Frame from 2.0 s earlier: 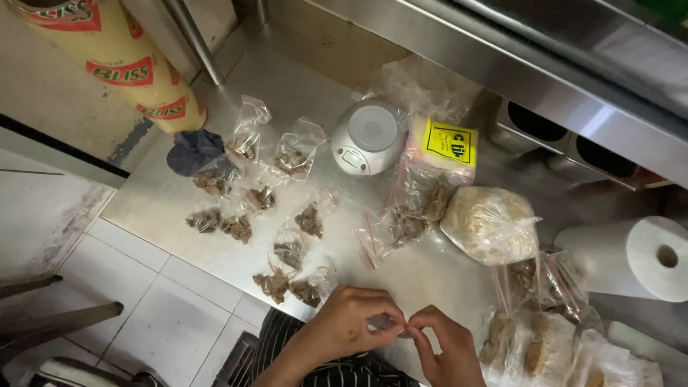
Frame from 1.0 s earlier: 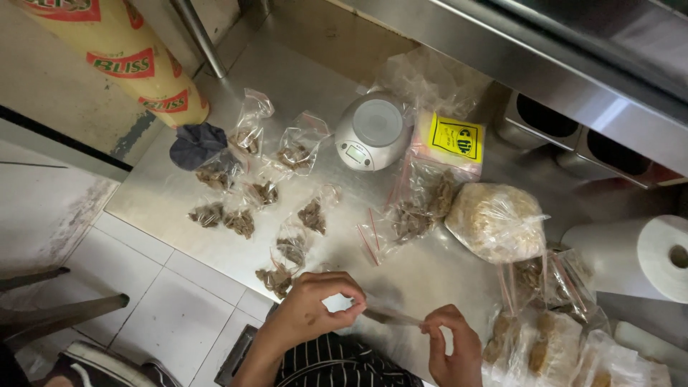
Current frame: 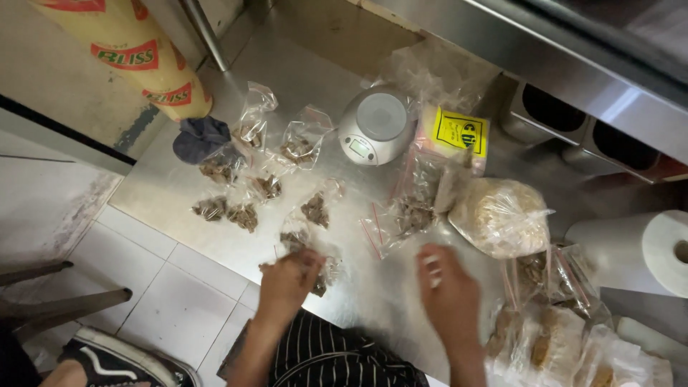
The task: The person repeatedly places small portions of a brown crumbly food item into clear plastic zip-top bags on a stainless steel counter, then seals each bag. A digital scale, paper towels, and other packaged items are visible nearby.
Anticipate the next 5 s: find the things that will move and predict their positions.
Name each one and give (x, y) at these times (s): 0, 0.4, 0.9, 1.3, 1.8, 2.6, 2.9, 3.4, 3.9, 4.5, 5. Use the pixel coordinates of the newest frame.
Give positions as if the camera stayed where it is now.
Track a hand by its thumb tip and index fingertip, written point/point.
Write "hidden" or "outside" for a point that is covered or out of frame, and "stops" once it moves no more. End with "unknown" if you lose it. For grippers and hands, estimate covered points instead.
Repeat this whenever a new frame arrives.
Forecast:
clear zip bag of brown food: (324, 275) (350, 268) (376, 289) (404, 283) (433, 284) (442, 293) (444, 294) (435, 276) (464, 295) (438, 302) (425, 311)
left hand: (320, 260)/(324, 265) (345, 269)/(354, 262) (382, 284)/(380, 279) (393, 281)/(394, 288) (413, 292)/(413, 294) (419, 290)/(447, 282) (422, 279)/(443, 284) (407, 265)/(416, 269) (434, 286)/(441, 284) (428, 279)/(432, 284) (435, 306)/(448, 303)
right hand: (420, 262)/(421, 255) (362, 293)/(352, 280) (381, 293)/(381, 292) (408, 299)/(416, 301) (461, 291)/(452, 289) (458, 308)/(457, 286) (456, 299)/(458, 291) (448, 289)/(438, 284) (495, 297)/(481, 304) (470, 299)/(464, 297) (446, 290)/(442, 292)

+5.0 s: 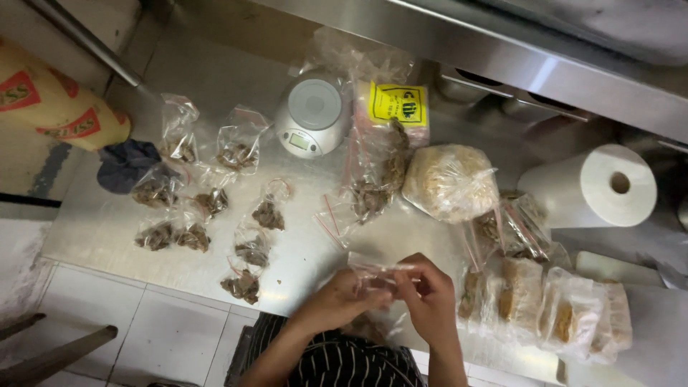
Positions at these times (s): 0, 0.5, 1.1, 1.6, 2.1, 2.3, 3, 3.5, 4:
clear zip bag of brown food: (376, 301) (369, 301) (367, 300) (373, 296) (377, 295) (376, 298) (374, 308) (369, 291) (388, 180)
left hand: (387, 293)/(402, 286) (369, 277)/(375, 288) (371, 279)/(376, 287) (366, 272)/(376, 274) (369, 278)/(374, 285) (367, 278)/(371, 279) (374, 291)/(372, 299) (348, 271)/(348, 278) (221, 239)/(230, 234)
right hand: (397, 273)/(395, 275) (391, 270)/(388, 272) (385, 272)/(382, 273) (392, 272)/(390, 281) (388, 277)/(387, 280) (386, 281)/(385, 285) (376, 293)/(375, 299) (387, 294)/(389, 300) (398, 202)/(399, 208)

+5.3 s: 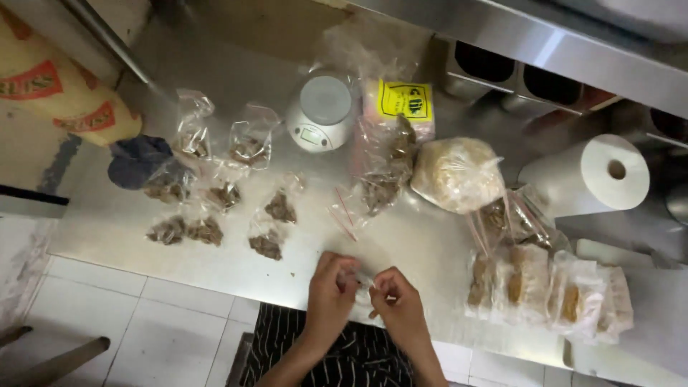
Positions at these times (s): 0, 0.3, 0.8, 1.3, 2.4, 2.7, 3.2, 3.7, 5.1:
clear zip bag of brown food: (362, 292) (386, 291) (377, 293) (393, 287) (396, 255) (394, 254) (392, 256) (396, 255) (396, 262)
left hand: (352, 279)/(361, 268) (374, 281)/(388, 274) (362, 281)/(372, 273) (380, 275)/(388, 269) (392, 245)/(395, 252) (393, 242)/(395, 253) (393, 244)/(393, 253) (396, 250)/(397, 255) (401, 255)/(401, 267)
right hand: (372, 289)/(375, 292) (407, 282)/(394, 280) (392, 305)/(389, 284) (416, 286)/(410, 290) (429, 244)/(427, 248) (428, 244)/(425, 249) (425, 243)/(421, 248) (420, 246)/(419, 249) (411, 254)/(413, 261)

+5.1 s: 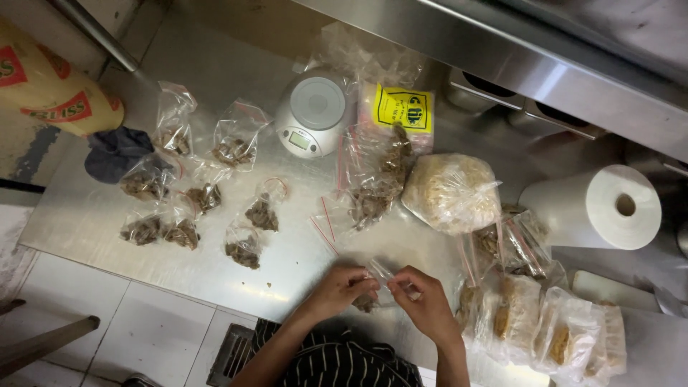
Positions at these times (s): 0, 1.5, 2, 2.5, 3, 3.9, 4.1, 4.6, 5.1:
clear zip bag of brown food: (374, 288) (377, 292) (378, 292) (376, 291) (368, 290) (366, 157) stops
clear zip bag of brown food: (243, 249) (243, 249) (243, 249) (243, 249) (243, 249) (243, 249) (250, 246) (364, 264) (380, 270)
left hand: (379, 283)/(378, 295) (382, 289)/(379, 299) (383, 291)/(386, 291) (384, 293)/(388, 292) (375, 279)/(377, 286) (243, 228)/(224, 221) (246, 245)/(246, 240) (356, 282)/(359, 269) (370, 286)/(374, 273)
right hand: (389, 283)/(391, 290) (389, 280)/(390, 282) (388, 279)/(388, 282) (390, 273)/(390, 281) (385, 265)/(381, 261) (320, 264)/(313, 260) (320, 285)/(312, 275) (374, 274)/(367, 273) (383, 281)/(385, 270)

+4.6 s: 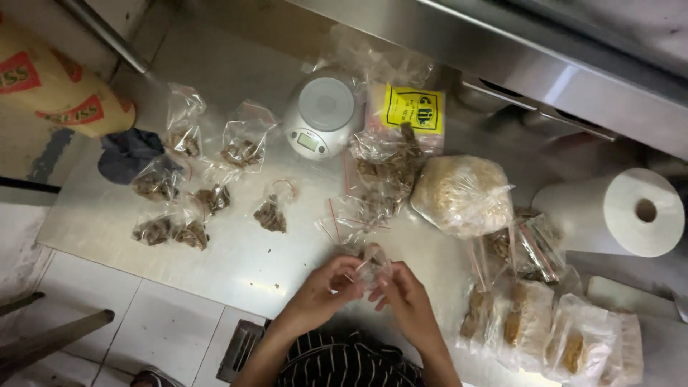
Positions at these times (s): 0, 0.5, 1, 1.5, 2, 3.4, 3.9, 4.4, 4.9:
clear zip bag of brown food: (372, 267) (388, 273) (382, 267) (389, 266) (379, 267) (381, 301) (384, 305) (406, 307) (394, 301)
left hand: (364, 286)/(367, 272) (378, 290)/(382, 276) (364, 273)/(375, 270) (371, 278)/(383, 265) (357, 271)/(365, 253) (387, 302)/(387, 278) (379, 281)/(384, 292) (391, 285)/(408, 282) (372, 273)/(386, 281)
right hand: (381, 278)/(374, 276) (391, 284)/(393, 273) (386, 289)/(394, 294) (400, 279)/(418, 295) (405, 276)/(412, 273) (380, 306)/(387, 275) (393, 300)/(391, 302) (446, 276)/(429, 278) (437, 282)/(414, 286)

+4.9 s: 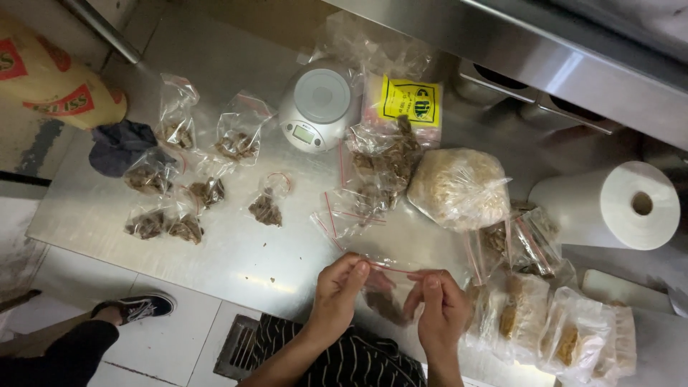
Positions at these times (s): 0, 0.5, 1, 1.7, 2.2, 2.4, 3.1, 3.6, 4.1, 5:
left hand: (367, 266)/(381, 274) (369, 267)/(383, 275) (380, 273)/(391, 277) (389, 281)/(394, 282) (384, 280)/(391, 280) (382, 278)/(387, 277) (382, 279)/(386, 279) (386, 279)/(389, 283) (379, 274)/(383, 275) (384, 276)/(383, 275)
right hand: (433, 275)/(409, 279) (431, 281)/(418, 283) (423, 283)/(423, 284) (414, 290)/(414, 293) (416, 290)/(414, 293) (417, 290)/(418, 292) (412, 287)/(412, 287) (407, 287)/(410, 288) (401, 284)/(398, 283) (399, 282)/(398, 281)

